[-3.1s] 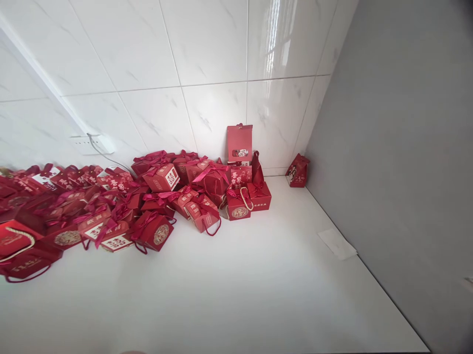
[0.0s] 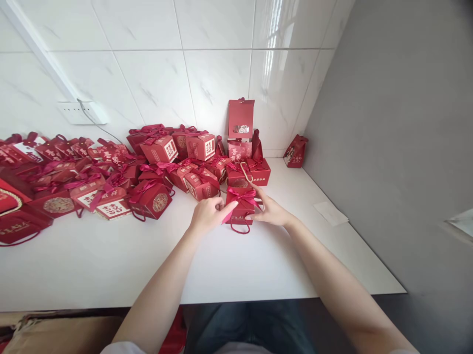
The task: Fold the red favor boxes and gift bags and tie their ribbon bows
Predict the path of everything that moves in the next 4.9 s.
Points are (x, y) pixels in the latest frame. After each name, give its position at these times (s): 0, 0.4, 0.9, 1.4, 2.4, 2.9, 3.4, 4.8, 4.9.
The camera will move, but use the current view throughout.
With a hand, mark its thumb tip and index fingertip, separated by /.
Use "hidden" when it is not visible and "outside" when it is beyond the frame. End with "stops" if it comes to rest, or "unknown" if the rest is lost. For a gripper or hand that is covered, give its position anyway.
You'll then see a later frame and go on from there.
red favor box with satin bow and red cord handle: (240, 206) (239, 202) (238, 200) (239, 198) (237, 212) (238, 212) (238, 214) (242, 220) (242, 220)
left hand: (235, 203)/(220, 211) (228, 199)/(223, 211) (235, 223)/(224, 228) (218, 193)/(216, 201) (229, 203)/(233, 201) (230, 202)/(232, 204) (234, 201)/(231, 206) (238, 208)/(225, 219) (238, 209)/(224, 219)
right hand: (247, 218)/(251, 178) (247, 220)/(250, 180) (248, 216)/(249, 180) (250, 213)/(251, 179) (252, 200)/(250, 200) (251, 202)/(254, 207) (249, 203)/(252, 210) (251, 203)/(260, 213) (251, 203)/(261, 213)

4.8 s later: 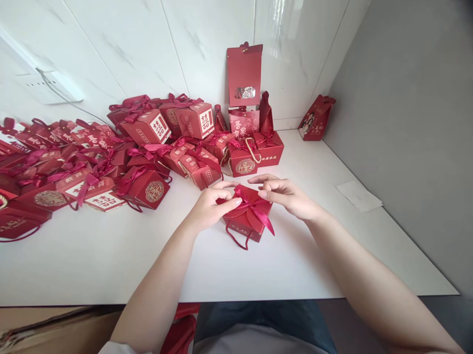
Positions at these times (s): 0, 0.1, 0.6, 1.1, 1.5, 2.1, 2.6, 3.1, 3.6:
left hand: (242, 199)/(227, 212) (242, 200)/(226, 212) (234, 210)/(227, 221) (236, 218)/(224, 227) (228, 187)/(228, 181) (241, 199)/(230, 203) (243, 202)/(229, 215) (238, 196)/(224, 211) (235, 191)/(229, 204)
right hand: (259, 192)/(270, 204) (258, 192)/(272, 203) (258, 189)/(273, 201) (259, 188)/(272, 203) (271, 173)/(269, 182) (268, 208)/(276, 211) (266, 212)/(269, 214) (264, 210)/(275, 209) (266, 213)/(284, 212)

